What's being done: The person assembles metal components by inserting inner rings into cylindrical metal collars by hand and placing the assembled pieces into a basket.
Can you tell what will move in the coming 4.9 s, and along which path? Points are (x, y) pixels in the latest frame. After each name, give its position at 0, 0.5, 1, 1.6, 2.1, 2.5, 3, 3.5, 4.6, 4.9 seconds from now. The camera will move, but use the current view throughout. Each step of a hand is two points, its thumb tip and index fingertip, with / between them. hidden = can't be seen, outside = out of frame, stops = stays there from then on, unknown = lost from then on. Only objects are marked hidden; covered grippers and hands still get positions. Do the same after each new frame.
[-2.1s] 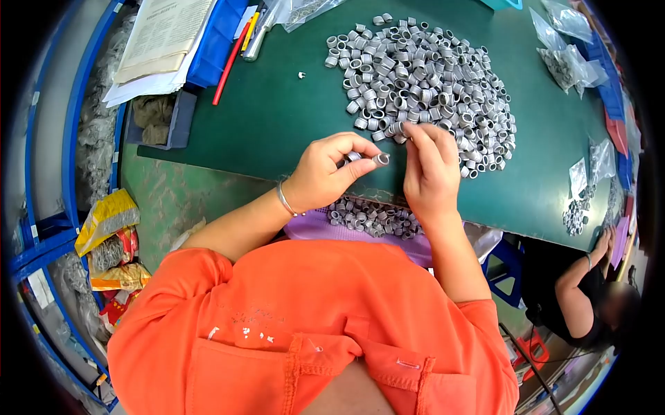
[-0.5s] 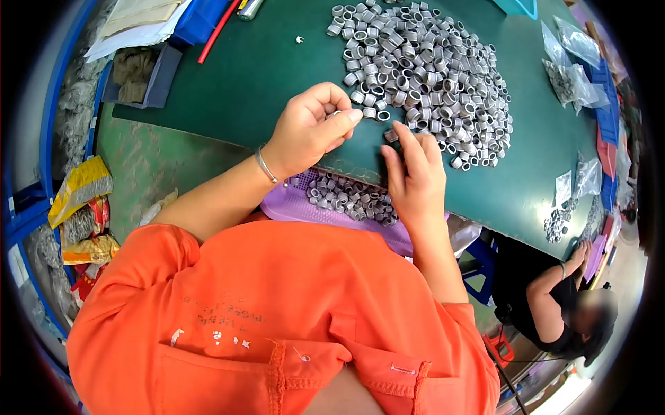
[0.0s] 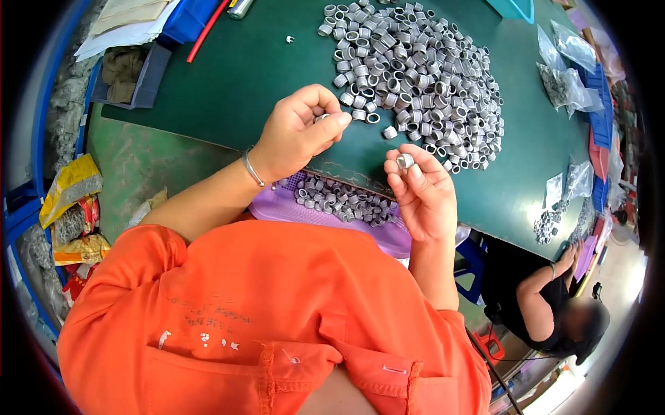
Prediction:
handful of metal collars: (321, 118) (320, 119) (320, 118) (319, 119) (318, 118) (316, 119) (310, 114) stops
grey metal collar: (404, 161) (356, 197) hidden hidden hidden hidden hidden hidden hidden hidden
grey metal collar: (390, 132) (390, 132) (392, 154) hidden hidden hidden hidden hidden hidden hidden
grey metal collar: (373, 118) (373, 118) (373, 118) (373, 118) (375, 136) (396, 149) hidden hidden hidden hidden
grey metal collar: (359, 114) (359, 114) (359, 114) (359, 114) (359, 114) (359, 114) (356, 114) (375, 144) hidden hidden
grey metal collar: hidden hidden hidden hidden hidden hidden hidden hidden (400, 106) (401, 121)
left hand: (344, 116)/(336, 119) (344, 116)/(336, 119) (343, 117)/(335, 121) (342, 118)/(334, 118) (342, 115)/(334, 118) (339, 117)/(333, 119) (329, 109)/(325, 112) stops
right hand: (410, 166)/(404, 143) (380, 199)/(380, 179) (397, 158)/(393, 144) (378, 165)/(378, 156) (377, 143)/(391, 127) (403, 156)/(396, 139) (357, 131)/(359, 112) (375, 150)/(378, 131) (403, 116)/(405, 112) (405, 130)/(413, 108)

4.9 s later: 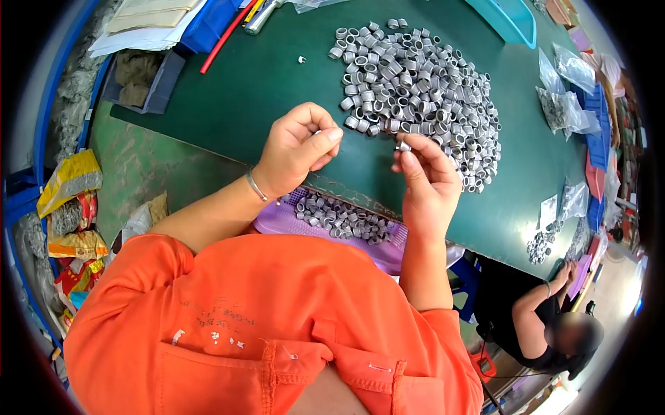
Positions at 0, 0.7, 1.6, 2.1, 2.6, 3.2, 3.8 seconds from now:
handful of metal collars: (316, 133) (318, 133) hidden hidden (345, 175) (326, 141) (326, 142)
grey metal collar: (403, 146) (363, 205) hidden hidden hidden hidden hidden
grey metal collar: hidden hidden (419, 158) (413, 167) (388, 174) (342, 135) (341, 134)
grey metal collar: hidden hidden hidden hidden hidden (405, 133) (409, 165)
right hand: (406, 155)/(415, 135) (384, 209)/(376, 205) (411, 166)/(449, 153) (412, 176)/(440, 159) (390, 183)/(398, 167) (408, 141)/(418, 132) (408, 171)/(416, 153)

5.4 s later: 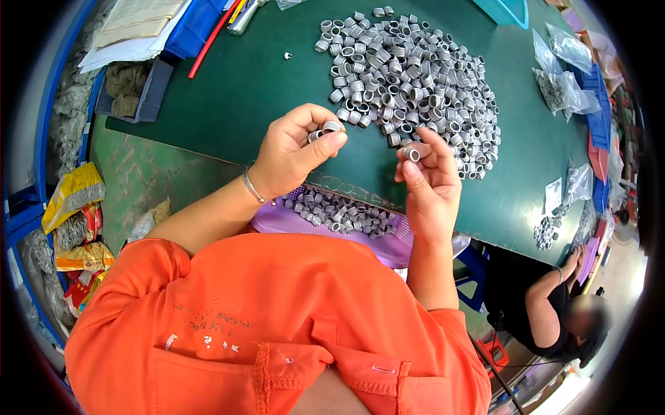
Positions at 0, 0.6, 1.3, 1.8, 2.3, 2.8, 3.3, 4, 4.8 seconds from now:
grey metal collar: (412, 155) (412, 167) (401, 194) hidden hidden hidden hidden hidden hidden
grey metal collar: hidden hidden (428, 164) (430, 163) (420, 177) (376, 206) hidden hidden hidden
grey metal collar: hidden hidden (412, 156) (412, 156) (412, 156) (412, 156) (401, 174) (387, 206) hidden
grey metal collar: hidden hidden hidden hidden hidden hidden (403, 152) (403, 152) (400, 185)
right hand: (407, 163)/(415, 139) (420, 172)/(411, 155) (397, 198)/(403, 185) (419, 176)/(425, 169) (414, 182)/(426, 168) (398, 203)/(399, 190) (400, 183)/(416, 169) (394, 208)/(399, 196) (396, 192)/(403, 177)

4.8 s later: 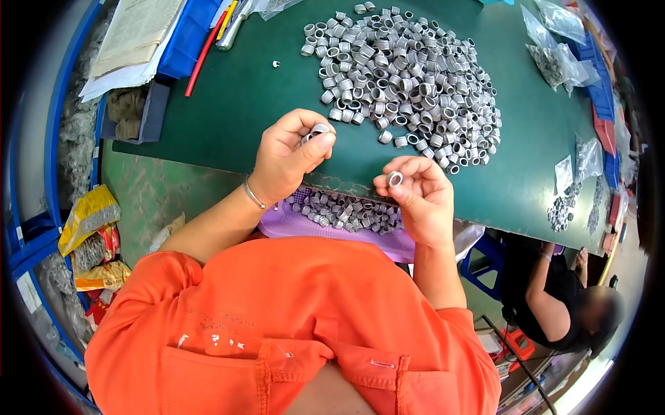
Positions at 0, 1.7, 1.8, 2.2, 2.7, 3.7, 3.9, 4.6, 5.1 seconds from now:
grey metal collar: hidden (399, 153) (397, 157) (400, 173) hidden hidden hidden hidden hidden
grey metal collar: hidden hidden hidden hidden hidden hidden hidden (419, 147) (401, 171)
right hand: (394, 186)/(399, 170) (398, 156)/(403, 139) (395, 164)/(397, 147) (406, 178)/(402, 163) (409, 147)/(414, 134) (359, 140)/(344, 121) (346, 148)/(341, 125) (428, 155)/(437, 143) (397, 179)/(405, 159)

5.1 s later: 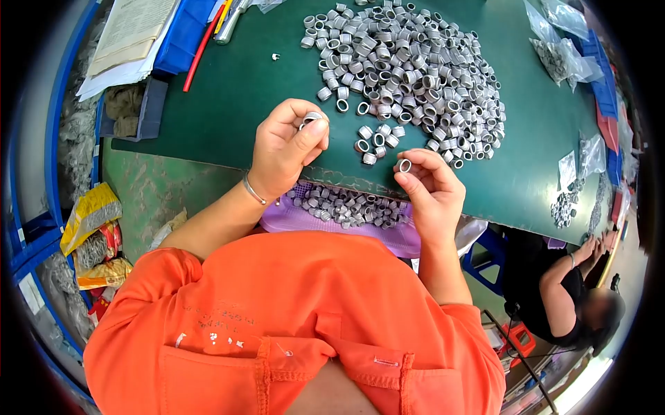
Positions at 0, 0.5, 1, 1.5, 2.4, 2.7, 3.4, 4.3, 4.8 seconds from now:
handful of metal collars: (304, 124) (305, 138) (305, 151) (334, 219) (341, 190) (342, 185) (318, 167) (325, 190) (307, 158)
grey metal collar: (313, 117) (312, 126) (311, 135) hidden hidden hidden hidden hidden hidden
grey metal collar: (369, 159) (369, 159) (369, 159) (369, 159) (380, 192) (374, 188) hidden hidden hidden
grey metal collar: (362, 146) (362, 146) (362, 146) (362, 146) (362, 146) (362, 146) (370, 165) (363, 185) hidden
right hand: (400, 174)/(409, 152) (404, 177)/(405, 156) (398, 181)/(400, 162) (386, 165)/(384, 154) (382, 202)/(393, 182) (373, 200)/(387, 182) (373, 174)/(379, 167) (369, 194)/(371, 183) (373, 161)/(367, 149)

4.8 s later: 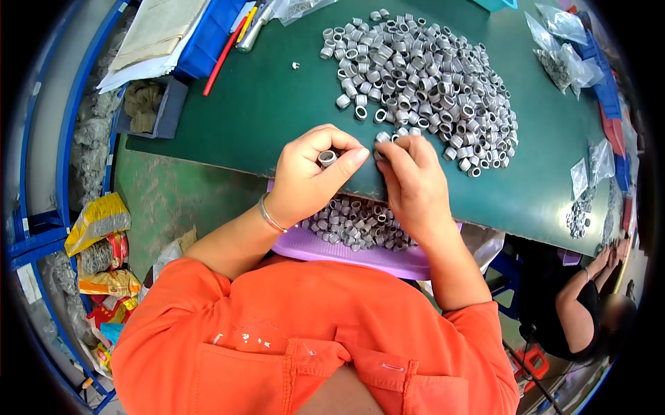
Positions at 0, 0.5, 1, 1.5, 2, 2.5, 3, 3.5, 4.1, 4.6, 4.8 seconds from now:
handful of metal collars: (326, 159) (323, 154) (325, 157) (336, 166) (331, 163) (330, 165) (331, 167) (331, 168) (332, 171) (318, 144) (315, 140)
grey metal collar: (379, 154) (395, 175) hidden hidden hidden hidden hidden hidden hidden hidden hidden
grey metal collar: hidden (395, 141) (394, 144) (392, 159) (385, 159) stops
grey metal collar: hidden hidden hidden (405, 141) (404, 147) (411, 160) (424, 165) (418, 193) hidden hidden hidden
grey metal collar: hidden hidden hidden hidden hidden hidden hidden hidden hidden (391, 128) (400, 146)
left hand: (358, 154)/(356, 153) (350, 150)/(350, 151) (354, 153)/(351, 153) (363, 167)/(362, 160) (360, 163)/(357, 159) (359, 162)/(357, 158) (361, 165)/(358, 162) (360, 166)/(358, 162) (360, 166)/(358, 162) (329, 121)/(343, 128) (320, 114)/(334, 121)
right hand: (392, 166)/(386, 152) (398, 184)/(401, 166) (404, 150)/(404, 136) (399, 169)/(401, 161) (404, 153)/(413, 146) (413, 171)/(436, 146) (431, 175)/(429, 150) (425, 200)/(436, 185) (407, 152)/(421, 137) (401, 143)/(396, 126) (405, 152)/(410, 137)

